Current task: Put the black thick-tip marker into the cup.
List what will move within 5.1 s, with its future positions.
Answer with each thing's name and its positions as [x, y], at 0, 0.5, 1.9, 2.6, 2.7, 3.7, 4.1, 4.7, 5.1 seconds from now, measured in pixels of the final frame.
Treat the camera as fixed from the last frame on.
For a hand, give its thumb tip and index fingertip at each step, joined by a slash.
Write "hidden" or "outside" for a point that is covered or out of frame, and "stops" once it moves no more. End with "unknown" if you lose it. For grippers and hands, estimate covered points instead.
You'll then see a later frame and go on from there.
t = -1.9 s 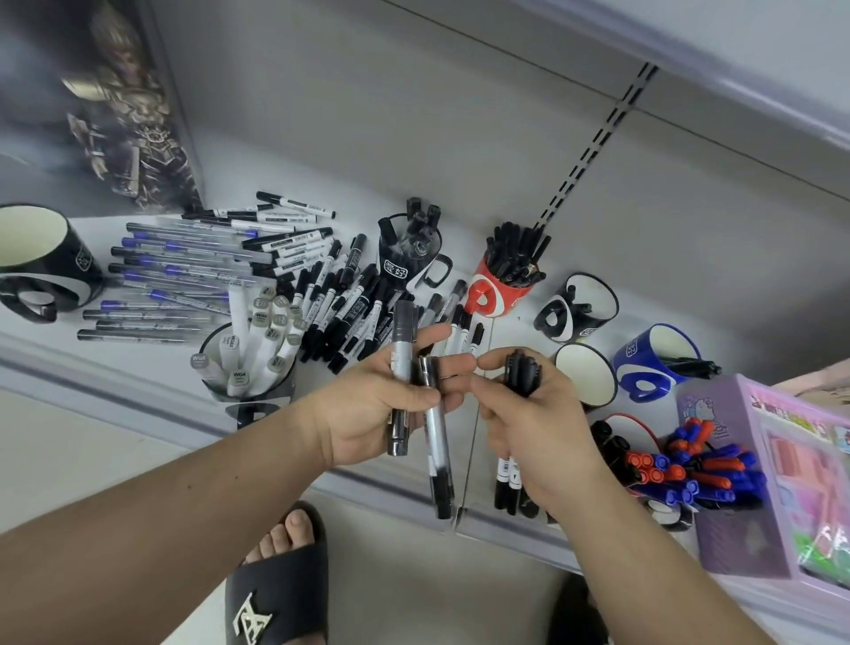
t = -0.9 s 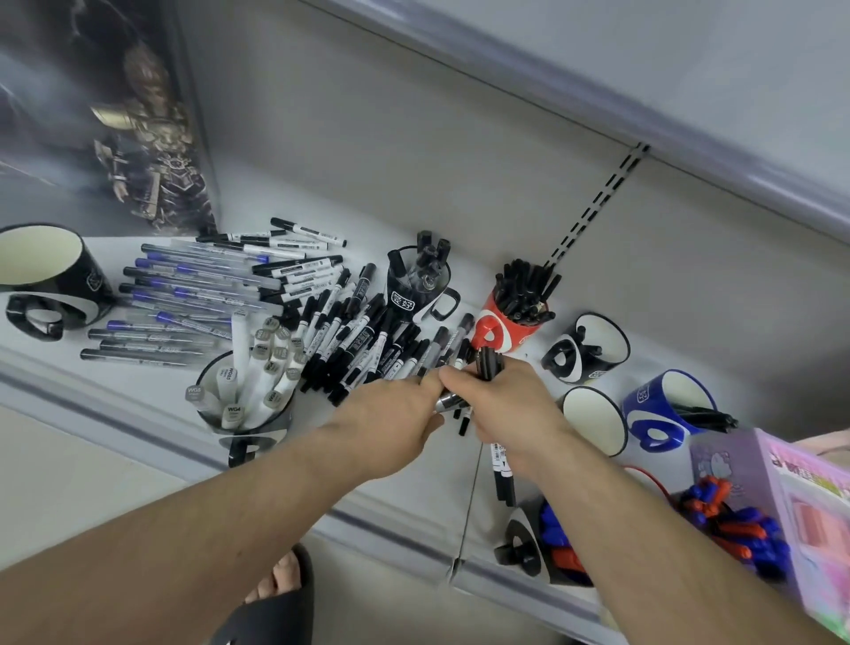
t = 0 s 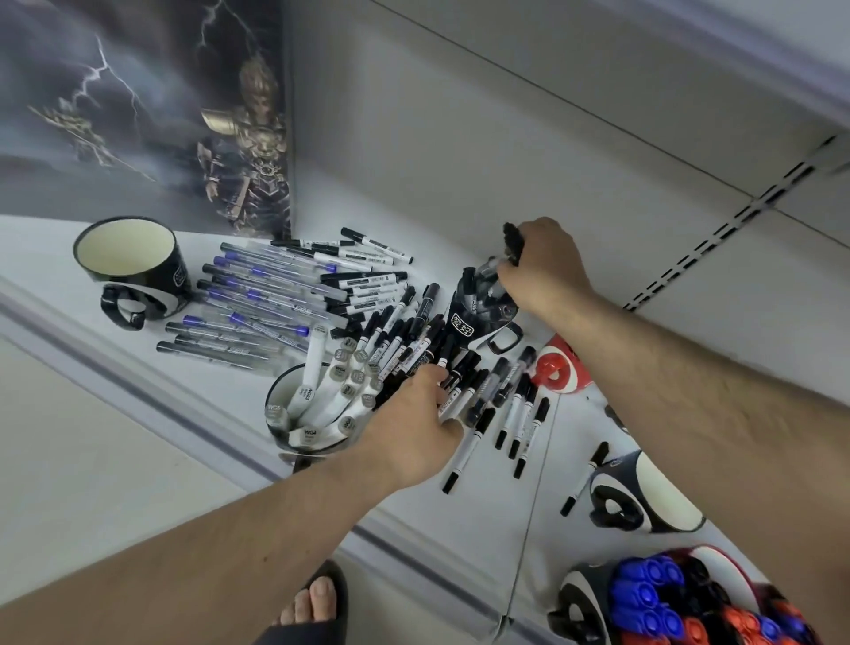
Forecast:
bunch of thin white markers with black caps: [514, 246] [494, 271] [571, 418] [638, 332] [627, 331] hidden hidden hidden hidden
bunch of thin white markers with black caps: [522, 419] [522, 419] [522, 419] [522, 419] [522, 419] [536, 422] [518, 416] [489, 452] [509, 474]
left hand: [456, 417]/[446, 366] [456, 431]/[457, 392] [541, 412]/[561, 419] [528, 424]/[538, 415] [518, 424]/[530, 417] [467, 447]/[479, 439] [448, 457]/[457, 448] [470, 420]/[483, 479] [496, 447]/[514, 453]
right hand: [500, 261]/[506, 256] [498, 290]/[497, 271] [591, 380]/[592, 386] [674, 300]/[667, 322] [641, 308]/[639, 313] [536, 443]/[540, 456] [506, 412]/[545, 420] [474, 446]/[465, 451] [489, 471]/[473, 444]

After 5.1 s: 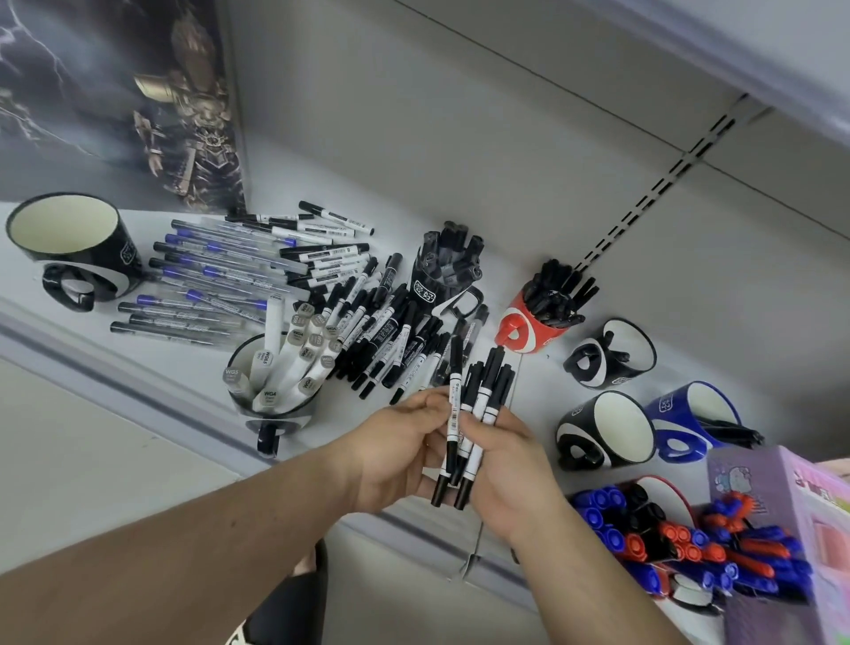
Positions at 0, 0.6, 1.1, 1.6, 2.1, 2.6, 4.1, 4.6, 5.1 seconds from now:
red mug of black-capped markers: [533, 321] [533, 321] [533, 321] [533, 321] [527, 331] [521, 442] [541, 438] [507, 428] [507, 428]
bunch of thin white markers with black caps: [470, 426] [478, 421] [503, 415] [466, 392] [436, 380] [475, 432] hidden hidden hidden
left hand: [455, 400]/[473, 405] [475, 462]/[496, 448] [476, 443]/[474, 429] [471, 408]/[454, 406] [449, 393]/[435, 402] [477, 434]/[458, 418] [509, 474]/[485, 421] [454, 433]/[435, 389] [382, 376]/[379, 376]
right hand: [449, 422]/[435, 400] [463, 410]/[451, 404] [554, 319]/[533, 324] [535, 342]/[517, 355] [487, 324]/[488, 337] [486, 438]/[468, 451] [537, 395]/[549, 366] [506, 408]/[525, 362] [403, 328]/[475, 338]

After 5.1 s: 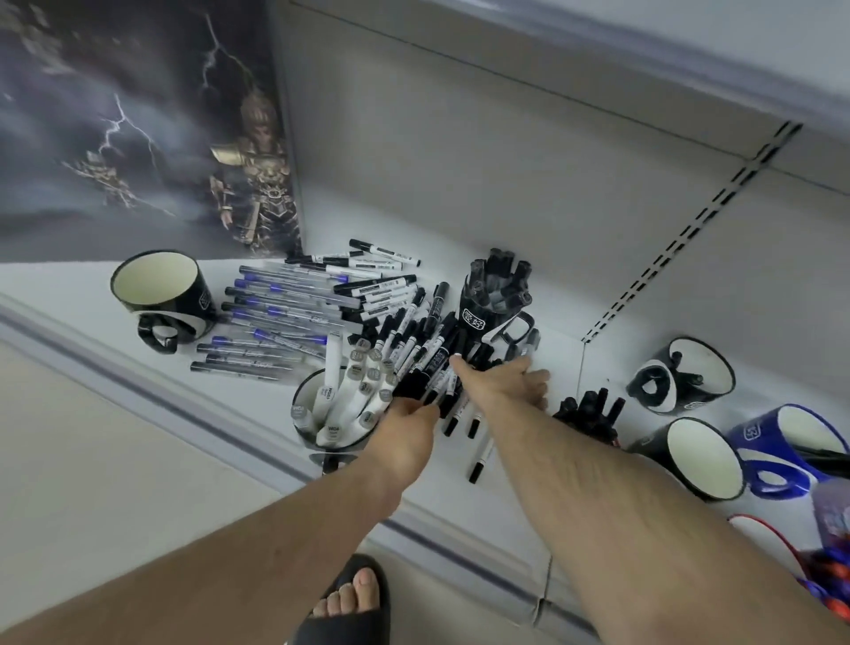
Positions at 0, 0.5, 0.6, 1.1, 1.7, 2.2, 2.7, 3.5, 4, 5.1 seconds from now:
pair of grey thick markers: [518, 359] [495, 376] [502, 378] [496, 394] [496, 388] [493, 406] [487, 418] [567, 442] [562, 427] [546, 376]
black thick-tip marker: hidden [472, 407] [475, 405] [476, 415] [481, 447] [463, 447] [470, 470] [541, 431] [553, 400] [527, 403]
thin white marker with black caps: hidden hidden hidden hidden [517, 401] [611, 446] [558, 404] [623, 399] [629, 380] [638, 348]
thin white marker with black caps: hidden [443, 391] [445, 391] hidden hidden hidden [487, 501] [494, 468] [489, 467] [459, 435]
left hand: [433, 405]/[430, 405] [446, 420]/[433, 421] [446, 432]/[440, 433] [478, 376]/[507, 403] [515, 405]/[540, 417] [520, 441]/[530, 409] [506, 477]/[526, 431] [501, 367]/[548, 419] [560, 430]/[539, 423] [503, 394]/[527, 384]
right hand: [450, 356]/[524, 363] [457, 403]/[495, 391] [467, 406]/[501, 389] [451, 420]/[456, 404] [509, 420]/[519, 372] [584, 456]/[581, 452] [533, 393]/[516, 376] [563, 381]/[566, 389] [557, 373]/[595, 343] [565, 376]/[581, 307]

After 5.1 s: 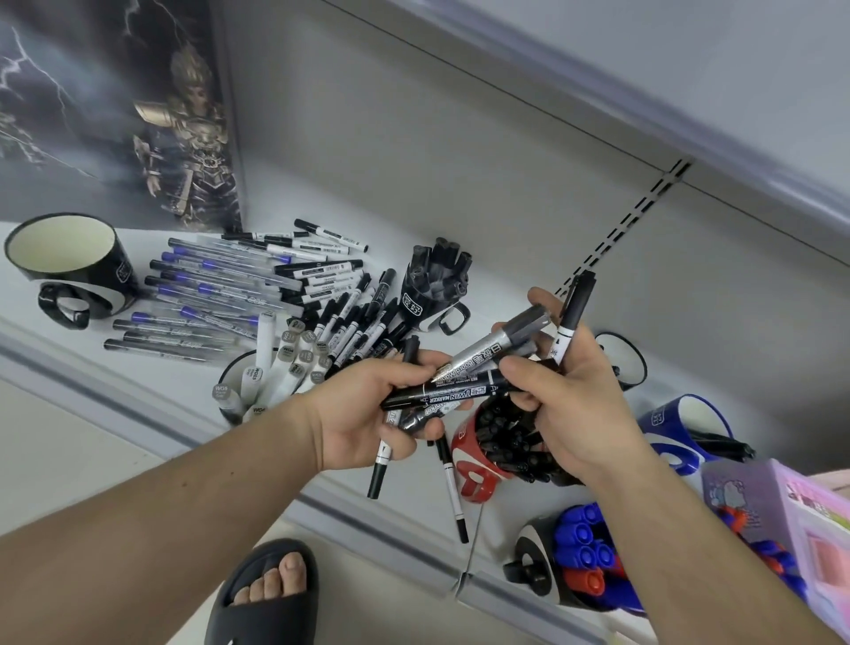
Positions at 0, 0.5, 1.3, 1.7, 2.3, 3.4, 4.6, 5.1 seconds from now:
pair of grey thick markers: [478, 363] [521, 383] [554, 426] [553, 426] [565, 442] [491, 271] [454, 266] [444, 267]
black thick-tip marker: [458, 388] [680, 455] [675, 567] [637, 550] [647, 555] hidden hidden hidden
thin white marker with black caps: [562, 339] [834, 506] [735, 573] [661, 582] [771, 518] [571, 252] [491, 237] [446, 275]
thin white marker with black caps: [392, 419] [446, 427] [468, 456] [465, 456] [471, 462] [404, 392] [394, 415] [398, 413]
left hand: [437, 380]/[461, 370] [483, 399]/[499, 394] [518, 425]/[526, 419] [514, 426]/[523, 416] [517, 433]/[537, 429] [416, 349]/[430, 341] [413, 374]/[424, 369] [418, 372]/[429, 369]
right hand: [495, 363]/[515, 299] [762, 459]/[775, 467] [704, 562]/[704, 527] [650, 579]/[637, 538] [714, 516]/[697, 485] [527, 252]/[527, 255] [481, 240]/[473, 232] [437, 276]/[436, 251]

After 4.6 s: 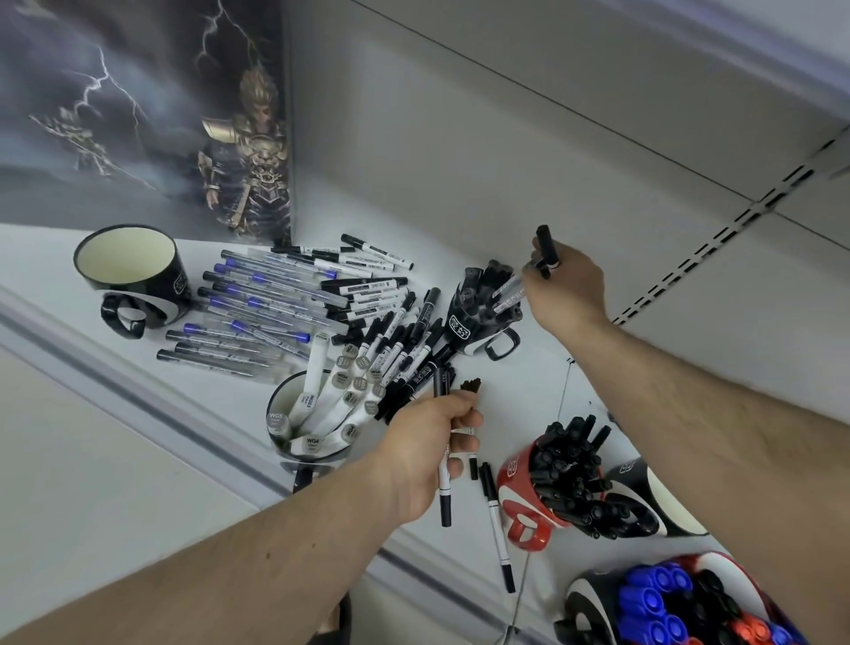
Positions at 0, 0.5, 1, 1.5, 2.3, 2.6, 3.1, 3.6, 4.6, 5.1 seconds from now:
thin white marker with black caps: [551, 263] [496, 298] [513, 306] [558, 473] [671, 472] [592, 473] hidden hidden hidden hidden
thin white marker with black caps: [444, 450] [448, 447] [446, 443] [537, 470] [670, 482] [592, 481] hidden hidden hidden hidden
bunch of thin white markers with black caps: hidden hidden hidden hidden [466, 422] [466, 422] [466, 422] [466, 422] [462, 457] [495, 470]
left hand: [466, 406]/[477, 401] [470, 404]/[482, 402] [454, 411]/[473, 398] [561, 449]/[590, 436] [488, 434]/[495, 425] [478, 439]/[487, 437] [438, 422]/[444, 427] [425, 477]/[428, 463] [379, 472]/[386, 433] [490, 409]/[514, 443]
right hand: [541, 266]/[531, 258] [487, 299]/[486, 274] [491, 294]/[480, 300] [595, 445]/[587, 475] [739, 449]/[731, 452] [614, 447]/[606, 442] [464, 495]/[468, 467] [467, 494]/[477, 473] [451, 452]/[461, 443] [495, 411]/[488, 424]

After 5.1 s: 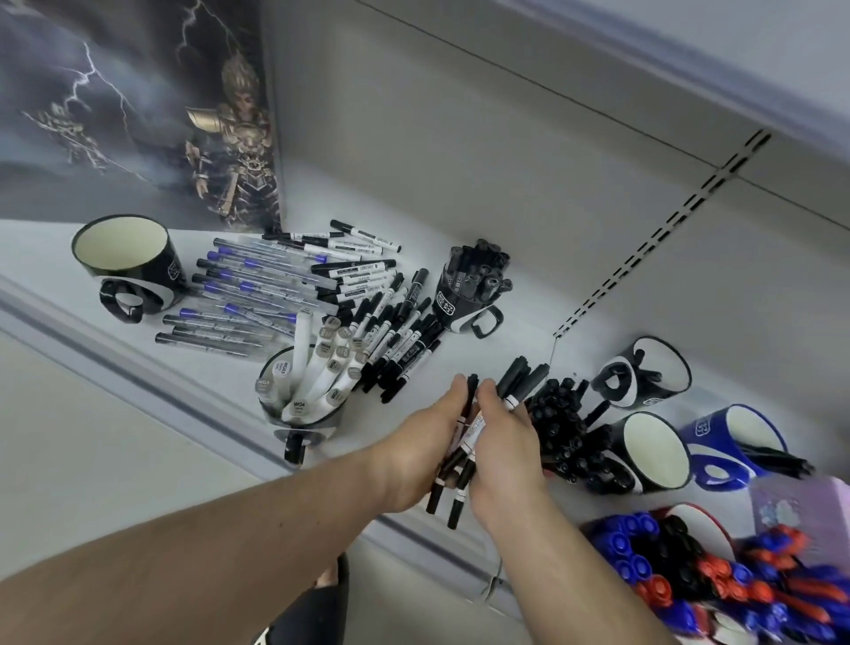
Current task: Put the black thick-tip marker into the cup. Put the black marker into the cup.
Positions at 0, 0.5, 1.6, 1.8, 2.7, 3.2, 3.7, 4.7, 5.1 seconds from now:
black mug of white markers: [303, 396] [303, 396] [303, 396] [303, 396] [303, 396] [303, 396] [303, 396] [414, 415] [500, 370]
bunch of thin white markers with black caps: [478, 432] [547, 435] [613, 453] [707, 446] [613, 436] [559, 416] hidden hidden hidden
left hand: [470, 374]/[497, 408] [570, 473]/[580, 449] [585, 452]/[614, 351] [554, 438]/[539, 357] [543, 474]/[523, 483] [529, 475]/[522, 483] [475, 401]/[488, 372] [368, 355]/[393, 367] [364, 323]/[383, 330]
right hand: [477, 377]/[471, 390] [544, 408]/[519, 414] [647, 418]/[633, 428] [793, 424]/[769, 435] [658, 409]/[647, 412] [551, 411]/[589, 369] [509, 422]/[522, 395] [403, 459]/[389, 481] [479, 392]/[469, 408]

